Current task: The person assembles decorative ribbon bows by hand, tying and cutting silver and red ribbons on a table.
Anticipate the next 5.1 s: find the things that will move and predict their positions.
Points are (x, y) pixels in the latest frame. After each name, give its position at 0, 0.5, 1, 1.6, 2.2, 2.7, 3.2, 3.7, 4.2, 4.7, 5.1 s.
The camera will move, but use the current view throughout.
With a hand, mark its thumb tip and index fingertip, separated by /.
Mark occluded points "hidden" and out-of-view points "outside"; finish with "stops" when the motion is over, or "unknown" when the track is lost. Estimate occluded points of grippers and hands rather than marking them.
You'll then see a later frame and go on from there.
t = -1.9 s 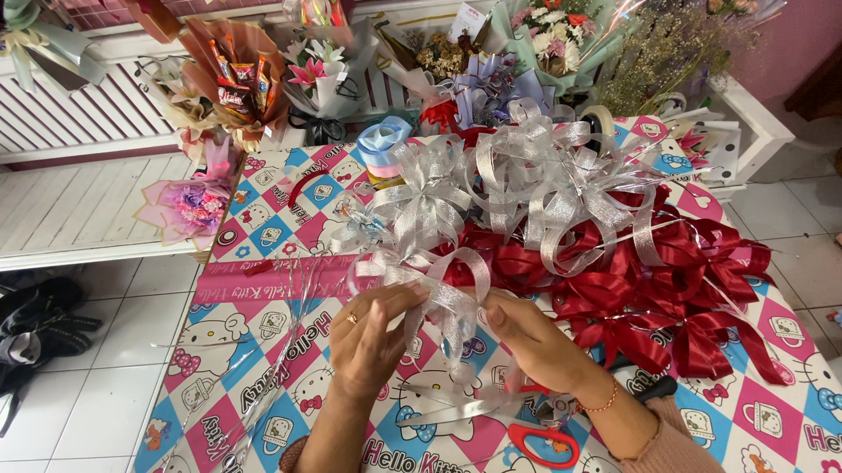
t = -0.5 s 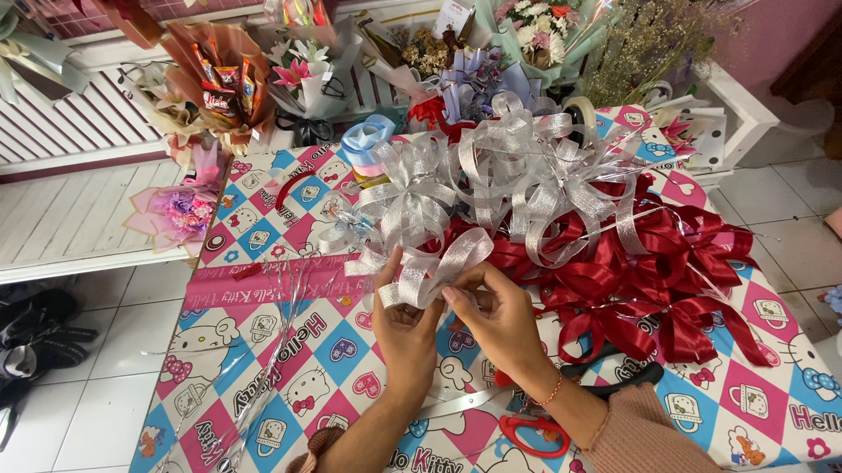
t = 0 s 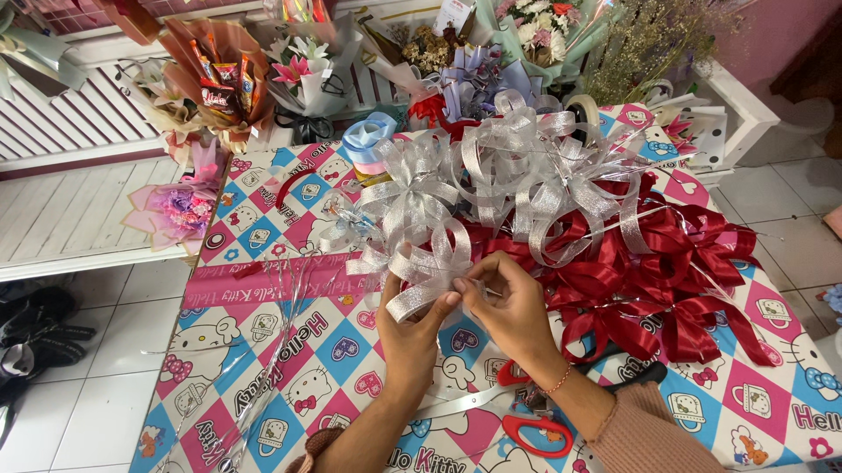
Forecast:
silver ribbon bow: (432, 273) (403, 267) (420, 265) (442, 269) (451, 275) stops
left hand: (455, 292)/(413, 247) (407, 269)/(373, 243) (425, 280)/(395, 248) (448, 283)/(438, 265) (439, 281)/(432, 274) (447, 286)/(408, 249) (449, 283)/(409, 250) (455, 280)/(426, 252) (449, 280)/(413, 241) (447, 284)/(405, 237) (446, 284)/(404, 233)
right hand: (458, 286)/(467, 281) (473, 292)/(479, 284) (432, 321)/(419, 286) (459, 284)/(456, 279) (462, 283)/(461, 272) (458, 281)/(463, 283) (455, 275)/(456, 272) (452, 279)/(456, 273) (455, 278)/(455, 278) (458, 277)/(455, 274) (454, 284)/(454, 279)

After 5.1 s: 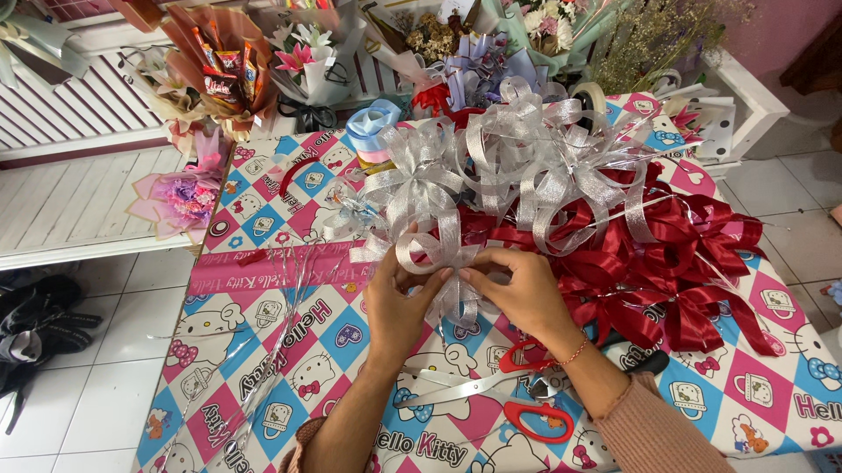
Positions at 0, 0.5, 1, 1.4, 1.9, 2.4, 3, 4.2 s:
left hand: (451, 273)/(409, 221) (451, 269)/(410, 227) (459, 278)/(411, 231) (447, 274)/(399, 227) (447, 271)/(397, 227) (461, 280)/(409, 226) (454, 278)/(398, 220) (462, 275)/(459, 268)
right hand: (459, 273)/(459, 267) (460, 269)/(459, 268) (466, 271)/(474, 271) (464, 270)/(464, 267) (461, 266)/(460, 264) (469, 273)/(472, 272) (464, 269)/(456, 269) (471, 273)/(476, 275)

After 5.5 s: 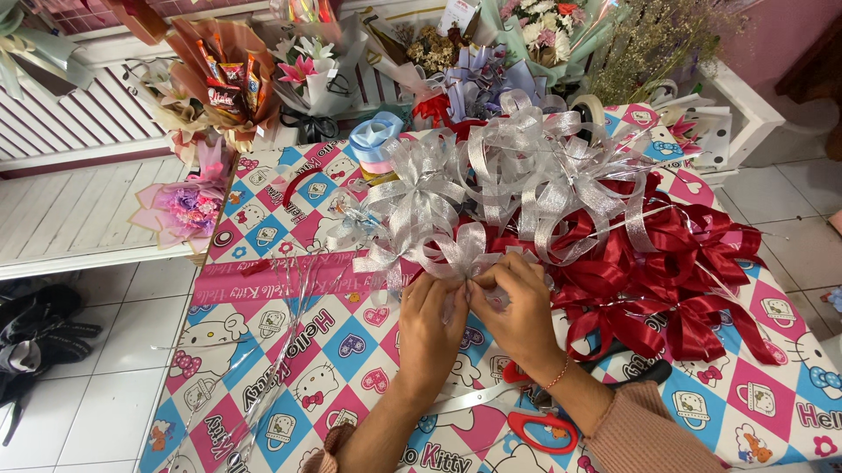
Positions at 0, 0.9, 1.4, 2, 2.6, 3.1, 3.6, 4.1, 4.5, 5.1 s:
silver ribbon bow: (463, 268) (456, 268) (455, 271) (469, 290) (510, 275) (496, 289) (499, 306) (475, 278) (434, 265) (440, 269)
silver twist tie: hidden hidden hidden hidden hidden (269, 289) (420, 277) (466, 236) (479, 320) (458, 366)
left hand: (462, 289)/(460, 290) (457, 286)/(456, 282) (449, 291)/(447, 288) (469, 303)/(466, 306) (463, 296)/(467, 299) (471, 295)/(477, 295) (482, 308)/(486, 302) (462, 295)/(461, 291) (433, 279)/(425, 273) (434, 280)/(432, 272)
right hand: (471, 283)/(475, 289) (479, 280)/(457, 295) (471, 285)/(471, 309) (458, 251)/(453, 238) (287, 306)/(287, 316) (293, 282)/(290, 280) (440, 277)/(436, 274) (521, 247)/(510, 244) (540, 359)/(544, 367) (490, 406)/(498, 408)

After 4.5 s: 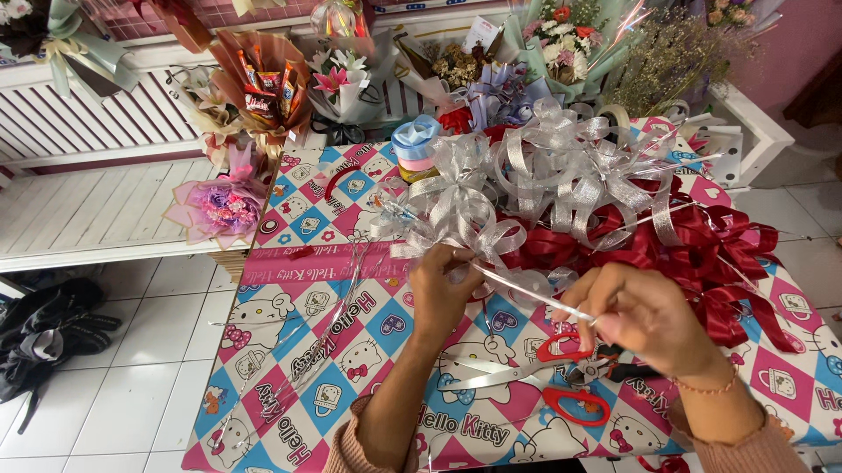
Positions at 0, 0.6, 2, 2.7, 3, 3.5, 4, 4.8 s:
silver ribbon bow: (480, 250) (486, 253) (486, 249) (489, 277) (488, 275) (489, 287) (496, 279) (482, 287)
silver twist tie: (529, 294) (509, 335) hidden hidden hidden hidden hidden hidden
left hand: (478, 263)/(471, 256) (479, 263)/(478, 256) (484, 273)/(480, 256) (483, 279)/(482, 270) (478, 281)/(480, 270) (476, 288)/(478, 283) (491, 286)/(497, 272) (493, 308)/(494, 298)
right hand: (594, 320)/(598, 327) (549, 361)/(553, 366) (481, 265)/(472, 264) (498, 274)/(489, 279) (503, 274)/(494, 284) (509, 277)/(497, 293) (502, 286)/(490, 276) (512, 300)/(513, 294)

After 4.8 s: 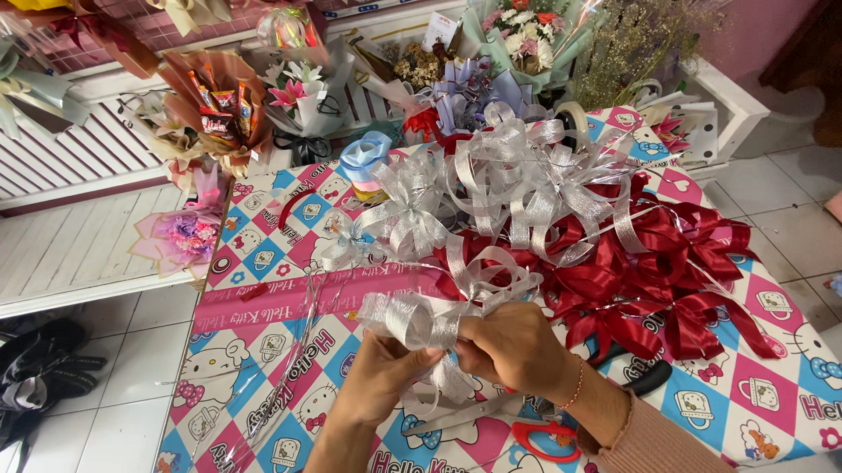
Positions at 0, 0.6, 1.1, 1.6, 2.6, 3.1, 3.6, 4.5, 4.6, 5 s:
silver ribbon bow: (428, 331) (435, 329) (440, 326) (444, 347) (442, 325) (409, 336) (401, 330) (322, 312) (365, 337) (415, 341)
left hand: (441, 353)/(445, 339) (402, 332)/(396, 324) (429, 325)/(429, 321) (431, 353)/(423, 350) (425, 333)/(424, 324) (401, 348)/(403, 339) (387, 336)/(400, 330) (323, 318)/(334, 308) (364, 345)/(369, 322) (404, 361)/(407, 326)
right hand: (458, 346)/(461, 336) (456, 331)/(439, 315) (445, 327)/(435, 304) (455, 357)/(446, 352) (455, 331)/(438, 300) (472, 308)/(472, 273) (457, 343)/(457, 300) (475, 330)/(466, 272) (471, 331)/(452, 269) (454, 351)/(450, 321)

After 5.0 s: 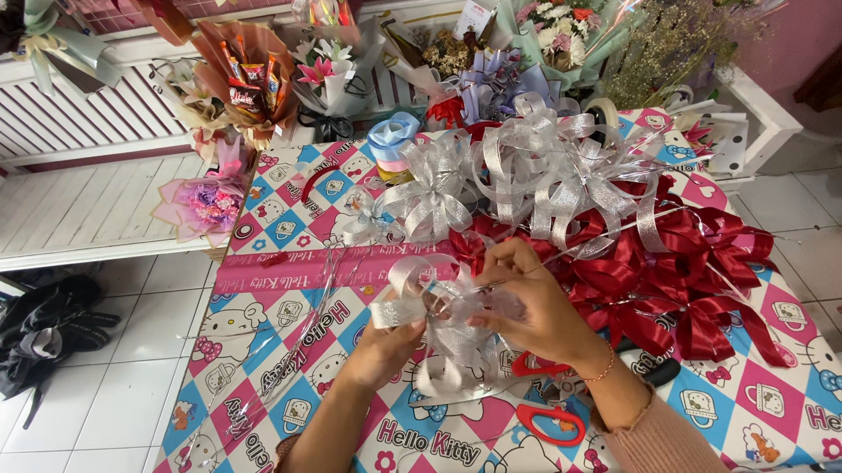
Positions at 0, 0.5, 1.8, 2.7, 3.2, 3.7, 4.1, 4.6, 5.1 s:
silver ribbon bow: (434, 313) (426, 310) (483, 267) (454, 289) (487, 253) (459, 282) (452, 288) (474, 265) (416, 230)
left hand: (421, 331)/(426, 299) (404, 306)/(426, 310) (416, 316)/(421, 302) (443, 328)/(470, 308) (448, 332)/(485, 332) (459, 333)/(484, 304) (448, 329)/(471, 297) (467, 321)/(501, 320) (400, 276)/(444, 265)
right hand: (472, 324)/(470, 297) (462, 327)/(446, 309) (509, 269)/(488, 270) (472, 297)/(457, 286) (507, 254)/(496, 254) (477, 274)/(462, 275) (454, 307)/(454, 279) (497, 265)/(486, 251) (474, 289)/(477, 254)

